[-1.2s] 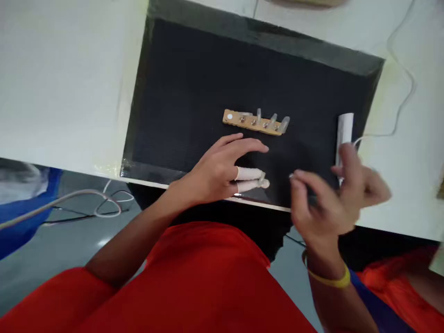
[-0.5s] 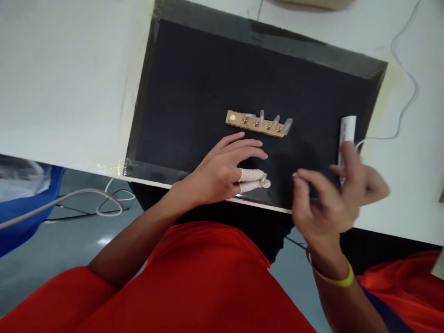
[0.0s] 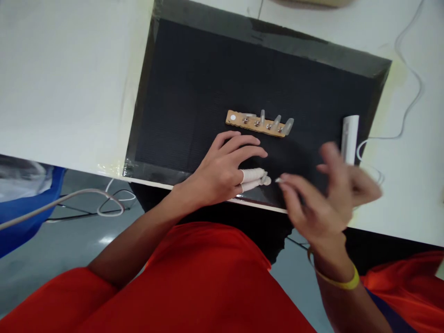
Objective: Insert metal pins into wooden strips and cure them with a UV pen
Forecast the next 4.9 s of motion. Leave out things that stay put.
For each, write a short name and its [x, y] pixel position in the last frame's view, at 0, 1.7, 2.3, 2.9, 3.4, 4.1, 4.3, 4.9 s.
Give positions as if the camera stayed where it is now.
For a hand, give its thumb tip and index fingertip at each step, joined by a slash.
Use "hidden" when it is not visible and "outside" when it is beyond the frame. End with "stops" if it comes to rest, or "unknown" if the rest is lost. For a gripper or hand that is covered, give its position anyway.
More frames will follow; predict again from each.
small metal pin: [279, 180] [258, 196] [257, 196] [273, 186] [273, 188] [282, 178] [262, 190] [268, 185]
right hand: [282, 184]/[281, 177] [279, 188]/[274, 180] [277, 188]/[272, 180] [281, 187]/[276, 178] [289, 184]/[285, 174] [287, 183]/[283, 174] [278, 184]/[275, 176] [288, 182]/[278, 172]

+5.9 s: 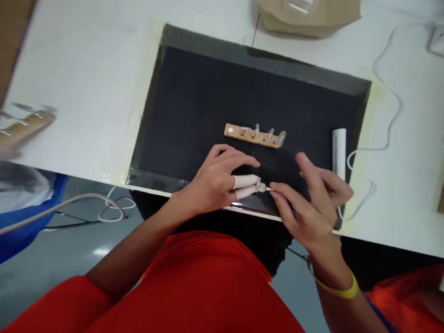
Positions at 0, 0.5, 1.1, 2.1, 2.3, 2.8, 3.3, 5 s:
small metal pin: [269, 190] [268, 179] stops
clear nail tip on metal stand: [259, 184] [223, 134] [203, 127] stops
white corded UV pen: [339, 156] [339, 156] [339, 156] [335, 156] [349, 165] [421, 235] [356, 274] [319, 263]
left hand: [254, 182]/[255, 182] [222, 134]/[221, 135] [208, 138]/[206, 129] [228, 194]/[239, 186] [272, 211]/[292, 201] outside/[398, 189] [326, 287]/[427, 265] [338, 296]/[302, 266]
right hand: [280, 188]/[274, 179] [272, 181]/[270, 176] [332, 187]/[359, 164] [335, 174]/[340, 162] [350, 187]/[351, 175] [416, 269]/outside [378, 275]/outside [340, 276]/[349, 284]

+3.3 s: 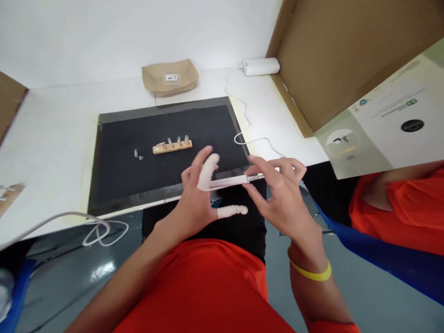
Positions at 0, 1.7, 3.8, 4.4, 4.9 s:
white corded UV pen: [228, 182] [231, 196] [215, 191] [216, 192] [216, 180]
left hand: [242, 209]/[221, 154] [250, 211]/[238, 212] [254, 203]/[244, 185] [261, 209]/[246, 186] [235, 201]/[229, 188]
right hand: [252, 181]/[245, 158] [246, 197]/[255, 200] [237, 187]/[245, 193] [235, 186]/[243, 195] [231, 173]/[234, 177]

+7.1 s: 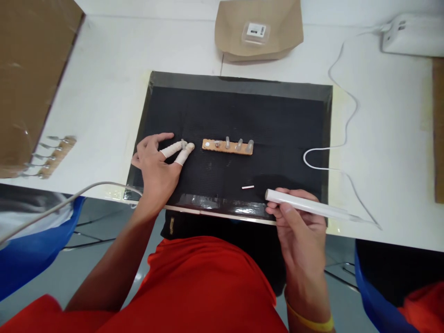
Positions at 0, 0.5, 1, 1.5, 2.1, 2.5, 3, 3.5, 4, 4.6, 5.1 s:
clear nail tip on metal stand: [185, 143] [236, 196] [242, 192] [254, 185] [258, 187] [264, 200] [265, 227] [268, 211] [271, 197] [270, 200] [271, 201]
white corded UV pen: [307, 205] [318, 222] [322, 220] [305, 242] [320, 242] [353, 231] [337, 206] [335, 210] [336, 237] [342, 222] [348, 231]
left hand: [186, 146]/[185, 144] [235, 197]/[236, 196] [241, 194]/[240, 190] [256, 189]/[253, 184] [259, 192]/[260, 188] [262, 203]/[265, 200] [262, 234]/[268, 234] [262, 216]/[268, 213] [266, 199]/[268, 195] [270, 206]/[271, 199] [269, 205]/[269, 198]
right hand: [280, 199]/[290, 193] [279, 216]/[296, 209] [279, 213]/[298, 202] [266, 222]/[285, 216] [277, 223]/[298, 217] [305, 223]/[325, 215] [307, 221]/[312, 202] [298, 217]/[308, 204] [289, 225]/[311, 219] [292, 212]/[316, 202] [295, 219]/[320, 210]

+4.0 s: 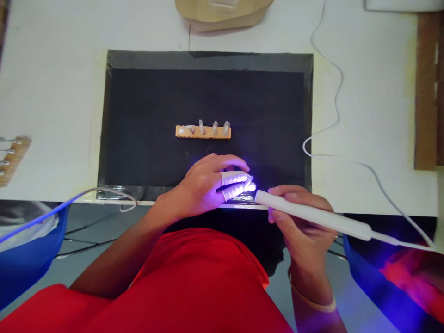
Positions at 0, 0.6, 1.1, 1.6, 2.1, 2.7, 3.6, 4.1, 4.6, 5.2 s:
clear nail tip on metal stand: [250, 181] [249, 185] [252, 186] [250, 174] [251, 171] [251, 169] [244, 170] [251, 181] [254, 186] [257, 193]
white corded UV pen: [312, 215] [319, 199] [323, 207] [317, 214] [293, 203] [292, 206] [343, 219] [339, 201] [336, 187] [332, 184]
left hand: [245, 184]/[248, 179] [249, 191]/[251, 184] [249, 190]/[250, 183] [244, 169]/[238, 176] [244, 166]/[239, 175] [244, 161]/[242, 167] [243, 174]/[245, 172] [251, 187]/[252, 184] [255, 194]/[256, 188] [253, 200]/[258, 193]
right hand: [269, 208]/[287, 199] [272, 194]/[292, 181] [274, 201]/[295, 189] [272, 201]/[272, 190] [266, 201]/[258, 183] [269, 204]/[258, 185] [276, 207]/[300, 194] [281, 196]/[307, 183] [283, 185]/[305, 172] [286, 192]/[301, 179]

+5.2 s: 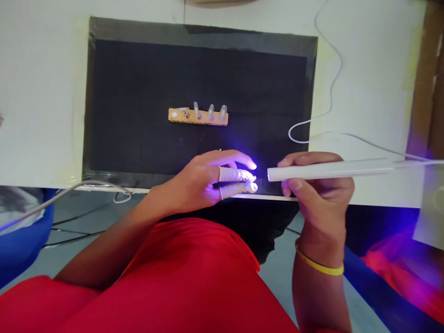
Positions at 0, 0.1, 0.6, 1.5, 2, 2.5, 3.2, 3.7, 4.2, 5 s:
clear nail tip on metal stand: [252, 180] [253, 183] [254, 179] [253, 142] [255, 141] [256, 140] [258, 148] [255, 179] [253, 186] [255, 182]
white corded UV pen: [329, 170] [329, 169] [328, 173] [316, 191] [309, 193] [311, 190] [328, 182] [328, 163] [338, 161] [351, 149]
left hand: [248, 188]/[254, 181] [249, 190]/[255, 184] [248, 183]/[253, 181] [256, 146]/[254, 145] [260, 141]/[254, 142] [263, 141]/[254, 139] [257, 154]/[258, 149] [251, 185]/[256, 185] [246, 191]/[258, 185] [248, 185]/[260, 184]
right hand: [282, 179]/[298, 165] [285, 180]/[298, 165] [286, 184]/[297, 170] [274, 175]/[299, 167] [269, 176]/[295, 168] [270, 173]/[295, 166] [282, 171]/[303, 162] [295, 178]/[299, 161] [290, 187]/[295, 164] [288, 178]/[291, 157]

